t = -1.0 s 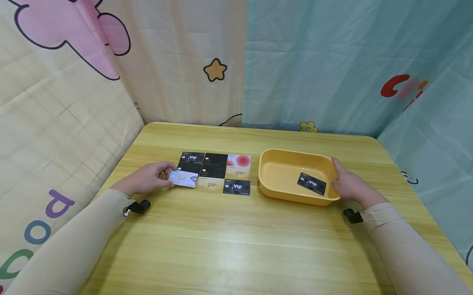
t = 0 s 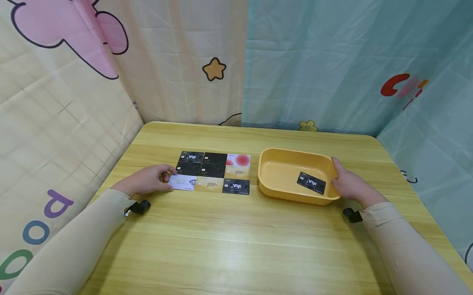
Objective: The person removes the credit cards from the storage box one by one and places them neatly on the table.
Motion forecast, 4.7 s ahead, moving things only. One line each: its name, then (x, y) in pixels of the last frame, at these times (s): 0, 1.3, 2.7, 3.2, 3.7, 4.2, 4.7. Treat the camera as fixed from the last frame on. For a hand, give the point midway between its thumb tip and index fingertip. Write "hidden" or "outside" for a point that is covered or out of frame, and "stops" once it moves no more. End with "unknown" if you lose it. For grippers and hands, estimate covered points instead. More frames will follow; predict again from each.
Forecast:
left hand: (172, 184) (174, 184) (268, 151) (298, 158) (305, 169) (305, 178) (303, 180)

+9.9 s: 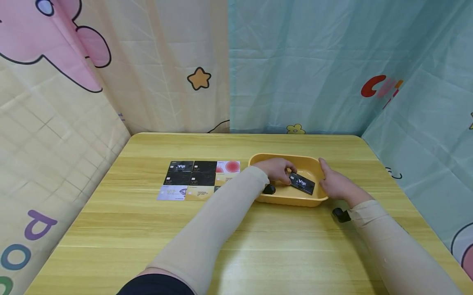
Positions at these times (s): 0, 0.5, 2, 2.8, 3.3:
black VIP credit card: (302, 184) (301, 183) (302, 181) (301, 172) (280, 141)
left hand: (293, 180) (292, 180) (293, 177) (293, 167) (269, 139)

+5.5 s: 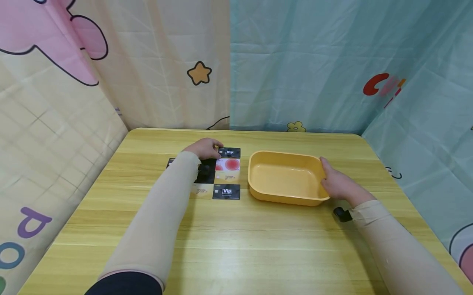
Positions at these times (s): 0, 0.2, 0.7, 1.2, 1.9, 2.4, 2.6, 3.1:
left hand: (220, 153) (220, 153) (220, 153) (220, 153) (219, 153) (220, 147) (217, 141) (200, 140)

